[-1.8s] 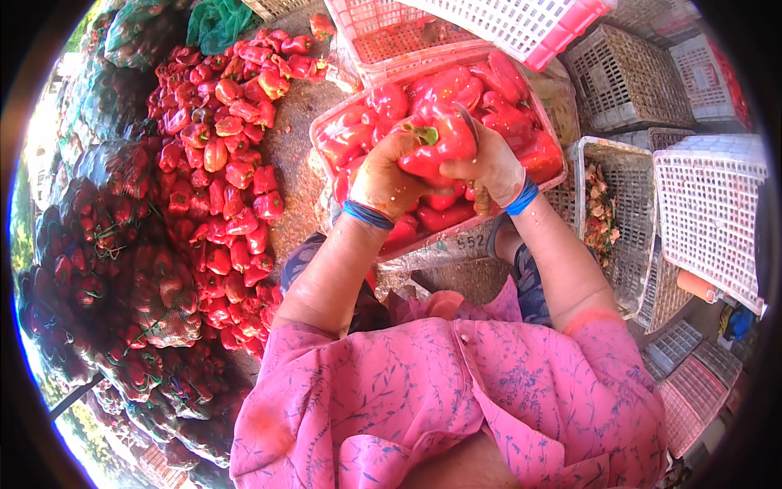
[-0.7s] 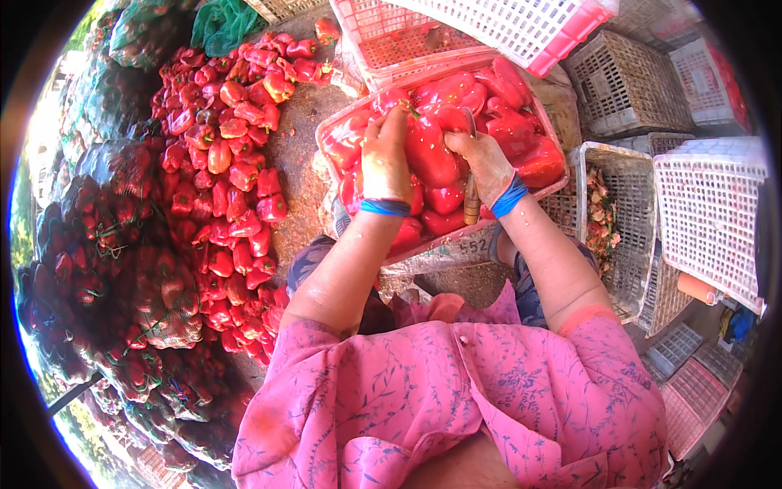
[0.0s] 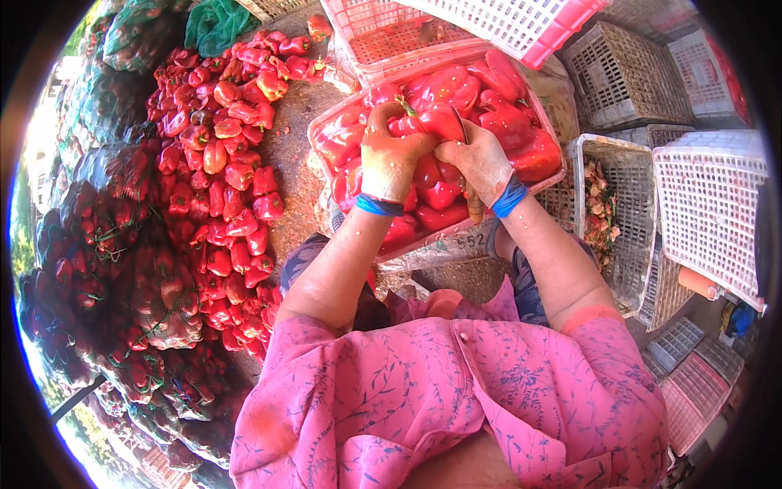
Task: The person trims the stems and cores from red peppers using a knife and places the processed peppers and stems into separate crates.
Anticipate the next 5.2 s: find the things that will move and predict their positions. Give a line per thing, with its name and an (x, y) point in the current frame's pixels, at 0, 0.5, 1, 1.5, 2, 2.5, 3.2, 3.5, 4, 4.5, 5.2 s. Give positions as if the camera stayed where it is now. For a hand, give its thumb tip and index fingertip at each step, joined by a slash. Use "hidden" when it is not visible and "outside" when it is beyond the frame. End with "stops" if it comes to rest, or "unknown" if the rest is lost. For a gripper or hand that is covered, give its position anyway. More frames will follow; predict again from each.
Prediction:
curved knife with wooden handle: (469, 169) (461, 147) (479, 176) (474, 183) (524, 175) (529, 123) (528, 157) (486, 172) (476, 167) (531, 140) (641, 230)
large red pepper with green stem: (433, 123) (428, 131) (435, 129) (431, 131) (378, 115) (409, 142) (447, 141) (462, 151) (453, 136) (444, 173) (443, 179)
pale pepper core with stem: hidden hidden hidden (424, 123) (349, 95) (395, 114) (448, 114) (466, 111) (495, 106) (525, 103) (616, 221)
left hand: (429, 137)/(404, 113) (423, 145)/(397, 126) (418, 143)/(394, 111) (420, 140)/(402, 103) (360, 104)/(362, 98) (392, 118)/(398, 112) (453, 147)/(422, 96) (463, 171)/(452, 110) (463, 162)/(442, 112) (458, 190)/(428, 154) (453, 199)/(428, 179)
right hand: (439, 146)/(436, 131) (442, 143)/(442, 134) (450, 147)/(438, 138) (467, 128)/(458, 141) (542, 111)/(525, 109) (518, 124)/(535, 122) (511, 102)/(509, 110) (460, 130)/(458, 128) (472, 118)/(454, 130) (550, 86)/(530, 104) (631, 194)/(643, 195)

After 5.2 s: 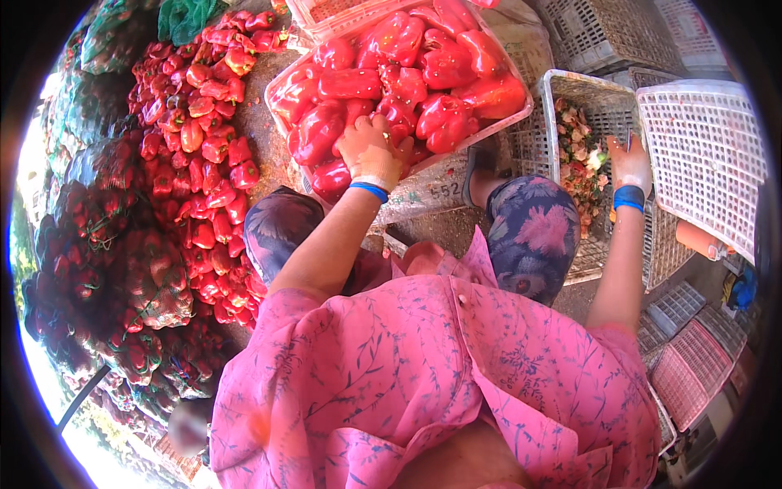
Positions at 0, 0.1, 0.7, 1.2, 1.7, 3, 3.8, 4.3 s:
curved knife with wooden handle: (624, 169) (615, 164) (441, 140) (448, 132) (417, 138) (396, 117) (425, 49) (402, 54)
blemished red pepper: hidden hidden hidden hidden (253, 271) (223, 133) (353, 57) (346, 55)
left hand: (408, 142)/(380, 124) (409, 136)/(384, 118) (415, 125)/(400, 111) (392, 110)/(379, 101) (259, 263)/(253, 263) (221, 150)/(215, 140) (340, 61)/(345, 60) (344, 66)/(353, 66)
right hand: (608, 128)/(625, 132) (603, 117)/(610, 122) (445, 99)/(434, 117) (443, 88)/(443, 106) (389, 108)/(398, 118) (370, 89)/(377, 103) (386, 48)/(389, 48) (371, 61)/(372, 58)

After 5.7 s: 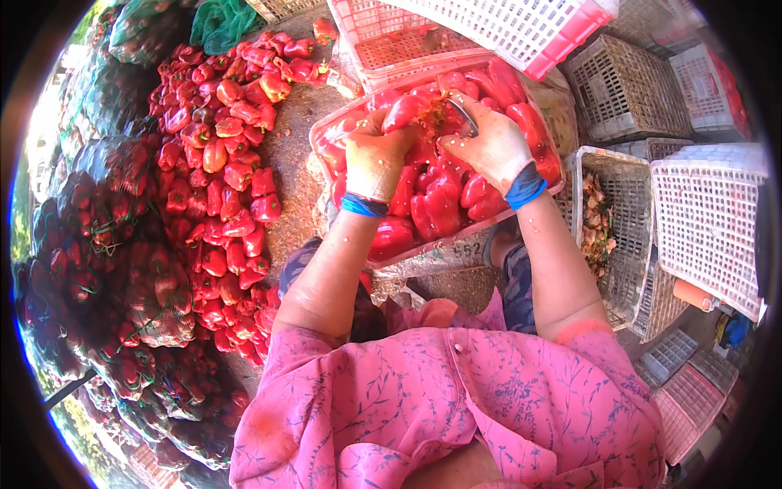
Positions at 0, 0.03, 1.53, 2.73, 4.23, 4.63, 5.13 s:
curved knife with wooden handle: (472, 127) (471, 128) (484, 122) (457, 149) (550, 182) (589, 213) (619, 240)
blemished red pepper: (418, 114) (421, 114) (419, 108) (409, 135) (442, 125) hidden hidden
left hand: (411, 129)/(411, 118) (415, 130)/(415, 118) (409, 124)/(412, 106) (394, 123)/(410, 122) (459, 157)/(453, 120) (432, 148)/(411, 118) (455, 139)/(440, 100)
right hand: (447, 141)/(451, 105) (446, 140)/(449, 106) (451, 131)/(453, 96) (429, 162)/(431, 156) (534, 137)/(527, 125) (412, 114)/(413, 114) (623, 200)/(623, 198)

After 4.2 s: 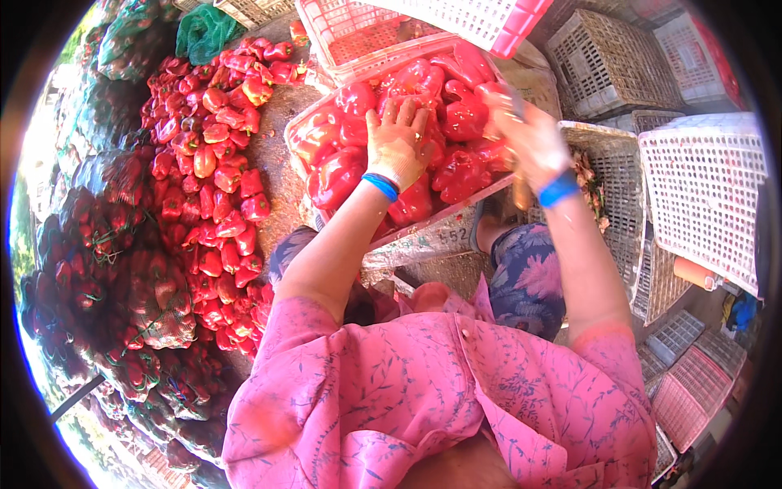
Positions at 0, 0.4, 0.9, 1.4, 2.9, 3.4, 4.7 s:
curved knife with wooden handle: (519, 159) (570, 190) (608, 219) hidden hidden hidden hidden
dirty white crate of pepper scraps: (604, 208) (604, 208) (604, 208) (604, 208) (604, 208) (592, 221) (581, 291)
left hand: (429, 143)/(420, 106) (406, 136)/(383, 109) (427, 125)/(408, 88) (410, 121)/(397, 89) (256, 102)/(254, 101) (288, 128)/(284, 121) (249, 147)/(262, 154)
right hand: (497, 115)/(491, 104) (383, 105)/(386, 105) (609, 176)/(611, 175) (567, 252)/(575, 253) (548, 84)/(562, 81) (544, 292)/(556, 279) (620, 261)/(616, 253)

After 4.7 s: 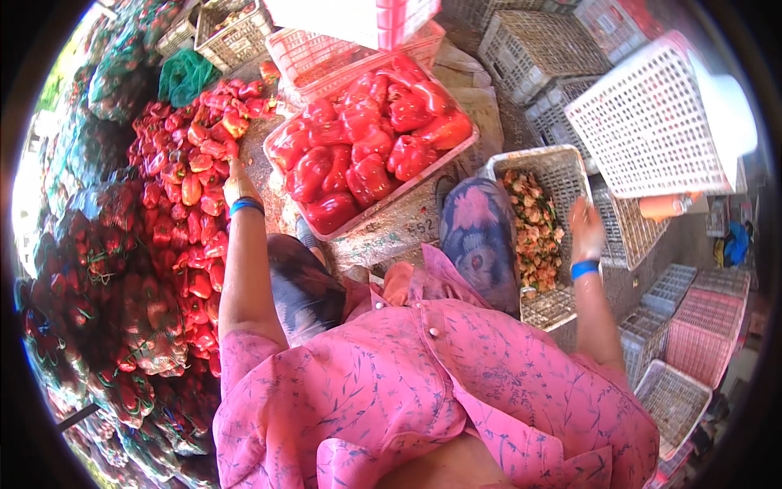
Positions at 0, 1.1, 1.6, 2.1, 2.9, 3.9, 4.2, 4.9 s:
dirty white crate of pepper scraps: (540, 232) (544, 211) stops
left hand: (232, 161)/(242, 171) (289, 150)/(264, 142) (309, 144)/(286, 133) (315, 145)/(294, 129) (282, 275)/(274, 271) (307, 308)/(303, 320) (310, 311)/(308, 320) (228, 260)/(235, 256)
right hand: (571, 201)/(566, 198) (407, 87)/(412, 67) (398, 91)/(410, 70) (389, 101)/(395, 79) (374, 119)/(368, 96) (579, 149)/(577, 136) (577, 205)/(581, 203) (567, 238)/(580, 239)

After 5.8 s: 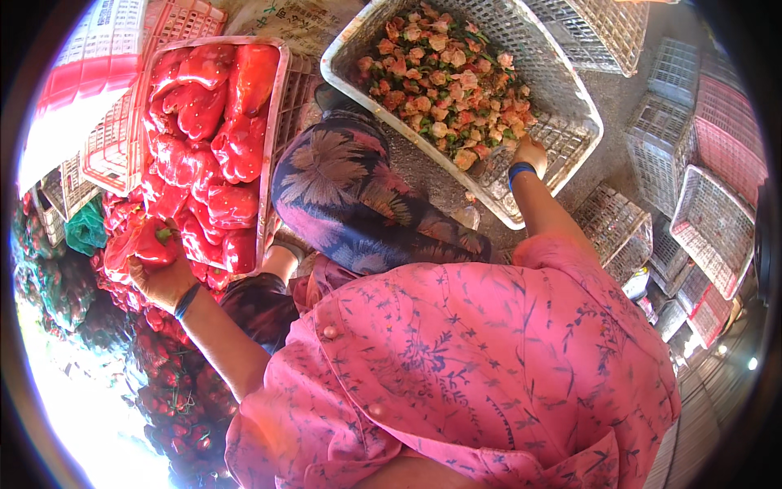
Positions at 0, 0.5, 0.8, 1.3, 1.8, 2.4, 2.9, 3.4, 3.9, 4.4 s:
curved knife with wooden handle: hidden hidden hidden (270, 64) (153, 235) (172, 226) (177, 221) (164, 186) (167, 157) (181, 240)
soft split red pepper: (123, 253) (142, 219) (152, 248) (153, 258) (142, 246) (137, 242) (149, 237) (158, 214) (165, 200) (167, 229)
blocky red pepper with green stem: (156, 241) (188, 210) (216, 225) (226, 225) stops
left hand: (131, 259)/(133, 233) (148, 239)/(151, 199) (166, 262)/(155, 229) (171, 256)/(154, 245) (161, 244)/(133, 257) (147, 245)/(139, 248) (142, 248)/(140, 236) (156, 222)/(158, 209) (160, 223)/(160, 207) (157, 222)/(163, 205)
right hand: (522, 135)/(524, 145) (467, 137)/(465, 145) (497, 119)/(501, 128) (225, 28)/(219, 32) (158, 245)/(161, 236) (178, 234)/(186, 223) (181, 222)/(179, 213) (166, 209)/(167, 190) (163, 178)/(167, 168) (188, 240)/(157, 236)

